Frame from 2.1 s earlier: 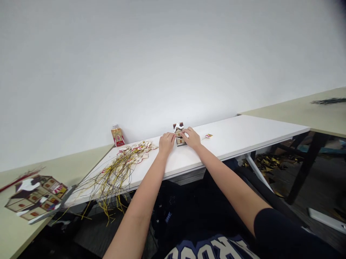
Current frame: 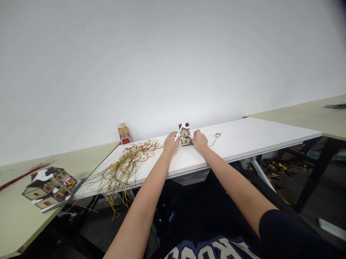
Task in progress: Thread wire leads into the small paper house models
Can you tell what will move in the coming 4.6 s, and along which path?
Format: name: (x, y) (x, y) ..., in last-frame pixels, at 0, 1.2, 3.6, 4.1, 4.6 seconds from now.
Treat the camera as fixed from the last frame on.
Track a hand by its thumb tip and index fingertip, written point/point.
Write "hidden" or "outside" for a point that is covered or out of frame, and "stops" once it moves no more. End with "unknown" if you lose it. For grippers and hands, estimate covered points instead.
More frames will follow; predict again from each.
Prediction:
left hand: (179, 136)/(178, 133) (181, 139)/(168, 130) (180, 138)/(169, 133) unknown
right hand: (196, 133)/(195, 134) (191, 133)/(189, 134) (189, 144)/(185, 139) (187, 144)/(185, 139) (187, 142)/(184, 139)

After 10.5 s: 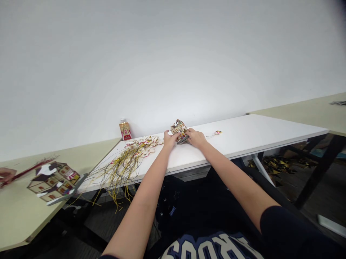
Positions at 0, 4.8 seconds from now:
wire lead with red, white and yellow tag: (218, 132) (194, 137)
right hand: (188, 138)/(185, 134) (197, 135)/(197, 130)

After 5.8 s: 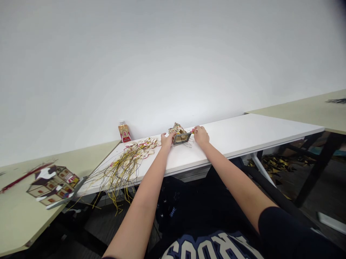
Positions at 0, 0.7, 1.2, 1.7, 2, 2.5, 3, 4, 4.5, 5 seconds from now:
wire lead with red, white and yellow tag: (194, 131) (191, 130) (188, 132) (185, 133) stops
right hand: (195, 129)/(194, 129) (191, 128)/(189, 128) (190, 130)/(189, 130) (188, 132)/(190, 133) stops

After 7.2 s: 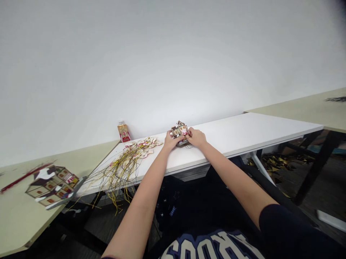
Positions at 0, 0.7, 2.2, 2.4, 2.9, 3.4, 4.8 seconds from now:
right hand: (187, 135)/(189, 134) (185, 136)/(188, 132) (184, 138)/(187, 131) (184, 138)/(187, 131) (184, 138)/(186, 130) (184, 139)/(186, 131) (181, 142)/(185, 132)

